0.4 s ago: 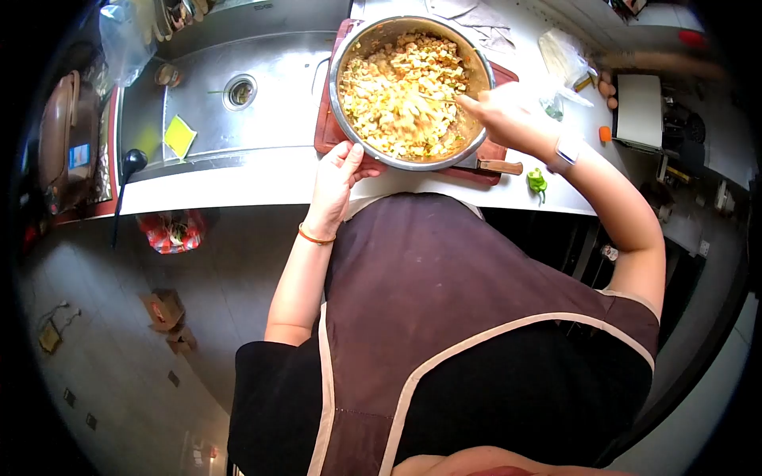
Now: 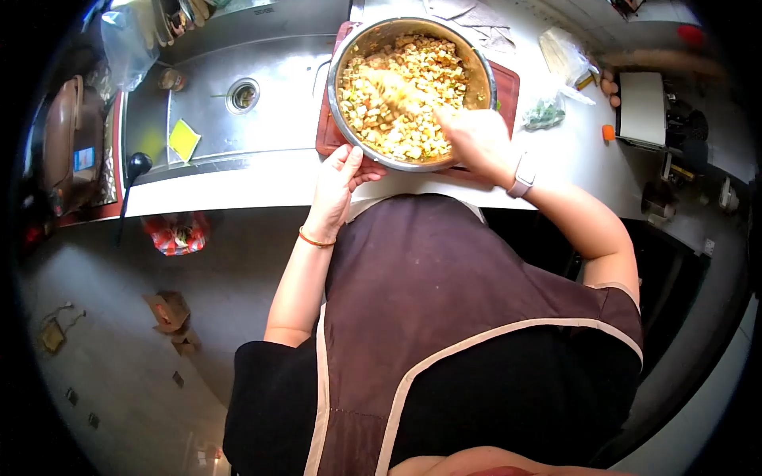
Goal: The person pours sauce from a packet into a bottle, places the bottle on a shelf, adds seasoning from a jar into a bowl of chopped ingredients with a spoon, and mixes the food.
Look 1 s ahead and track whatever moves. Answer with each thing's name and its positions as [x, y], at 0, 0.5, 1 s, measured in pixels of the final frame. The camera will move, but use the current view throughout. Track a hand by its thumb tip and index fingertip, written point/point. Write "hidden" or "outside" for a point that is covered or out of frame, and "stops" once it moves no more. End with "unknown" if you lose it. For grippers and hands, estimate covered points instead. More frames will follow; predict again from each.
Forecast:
wooden stirring utensil: [412, 98] [445, 109] [473, 95]
left hand: [358, 147]/[373, 154] [357, 133]/[365, 130] [362, 135]/[370, 130]
right hand: [452, 128]/[451, 125] [465, 127]/[465, 127] [499, 134]/[494, 122]

